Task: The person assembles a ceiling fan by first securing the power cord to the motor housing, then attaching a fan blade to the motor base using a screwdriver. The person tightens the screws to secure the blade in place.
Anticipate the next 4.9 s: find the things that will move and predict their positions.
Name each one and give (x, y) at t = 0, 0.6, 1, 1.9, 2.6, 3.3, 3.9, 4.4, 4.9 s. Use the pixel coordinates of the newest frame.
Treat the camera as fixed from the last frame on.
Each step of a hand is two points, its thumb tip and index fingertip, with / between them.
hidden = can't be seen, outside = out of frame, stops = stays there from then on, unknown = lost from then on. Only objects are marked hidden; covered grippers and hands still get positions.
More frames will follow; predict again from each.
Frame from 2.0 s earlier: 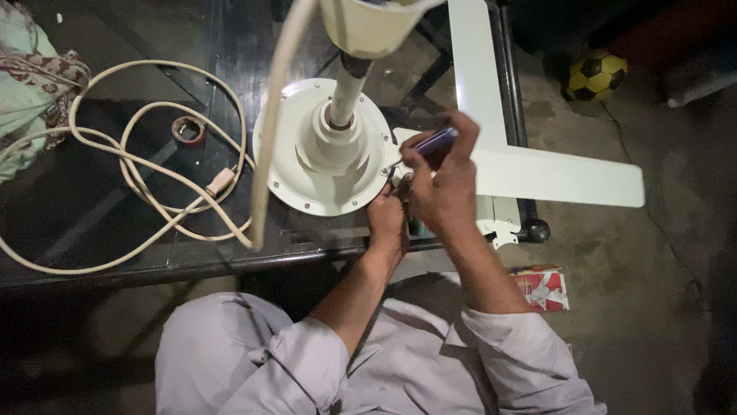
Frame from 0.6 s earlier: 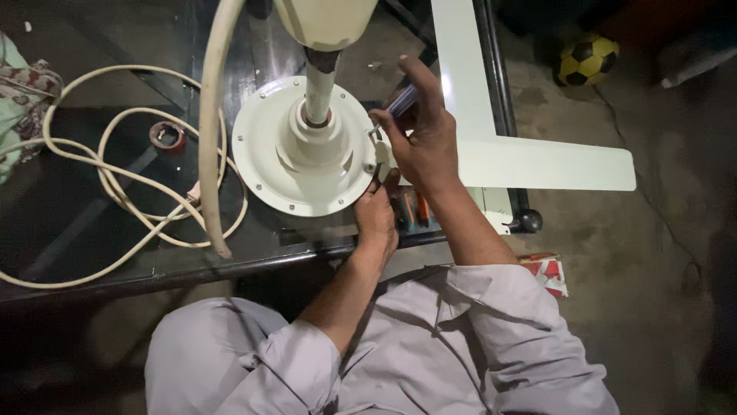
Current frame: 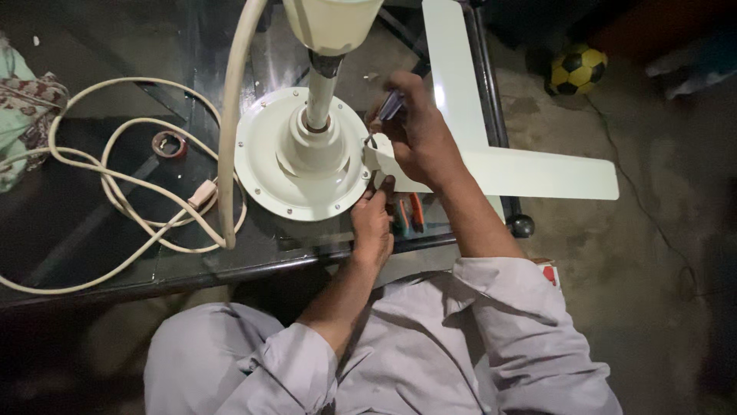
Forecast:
purple-handled screwdriver: (388, 111) (389, 112) (394, 112) (437, 172) (409, 109) (444, 106) (473, 162) (490, 156) (433, 154)
white fan blade: (501, 172) (498, 176) (501, 167) (500, 135) (416, 42) (364, 61) (364, 64) (359, 68) (308, 59)
left hand: (390, 182)/(386, 171) (387, 181)/(389, 179) (387, 180)/(388, 175) (377, 179)/(390, 172) (287, 213)/(271, 202) (307, 213)/(288, 208) (321, 215)/(301, 209) (321, 211)/(314, 205) (324, 212)/(312, 198)
right hand: (379, 128)/(387, 86) (379, 125)/(393, 90) (380, 119)/(409, 86) (419, 160)/(412, 175) (387, 110)/(388, 103) (428, 111)/(431, 121) (440, 182)/(497, 159) (472, 152)/(482, 163) (422, 137)/(424, 140)

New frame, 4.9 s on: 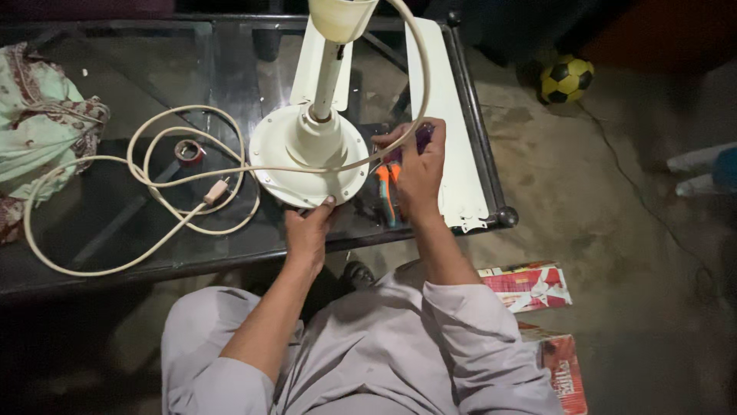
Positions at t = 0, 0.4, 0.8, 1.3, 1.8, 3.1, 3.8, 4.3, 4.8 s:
purple-handled screwdriver: (417, 138) (404, 137) (401, 137) (395, 139) (403, 139) (388, 147) (389, 144) (386, 142) (393, 131)
left hand: (329, 200)/(319, 190) (330, 199)/(316, 190) (332, 200)/(322, 189) (331, 201)/(320, 193) (330, 199)/(315, 190) (337, 202)/(324, 185) (340, 204)/(334, 190) stops
right hand: (406, 124)/(408, 128) (389, 132)/(390, 133) (388, 131)/(391, 128) (395, 127)/(389, 145) (404, 119)/(395, 132) (414, 115)/(399, 138) (417, 110)/(399, 134) (406, 112)/(395, 137) (386, 120)/(391, 127)

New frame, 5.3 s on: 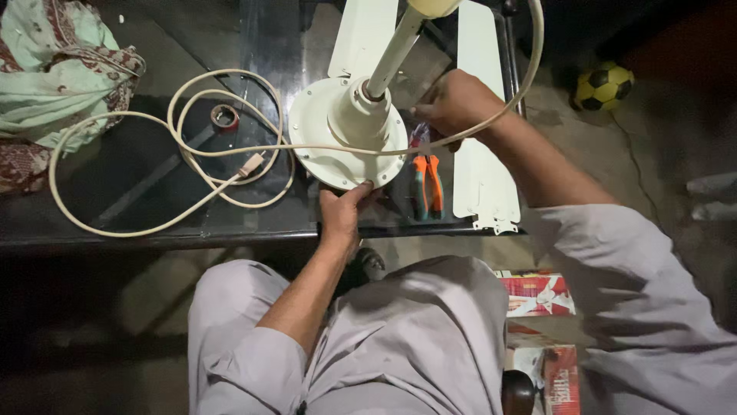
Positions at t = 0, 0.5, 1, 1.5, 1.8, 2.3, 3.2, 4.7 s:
purple-handled screwdriver: (421, 131) (425, 125) stops
right hand: (415, 109)/(428, 118) (426, 101)/(440, 121) (426, 103)/(438, 121) (429, 123)/(432, 123) (419, 140)/(424, 109) (428, 141)/(425, 112) (431, 133)/(426, 123) (432, 127)/(461, 120)

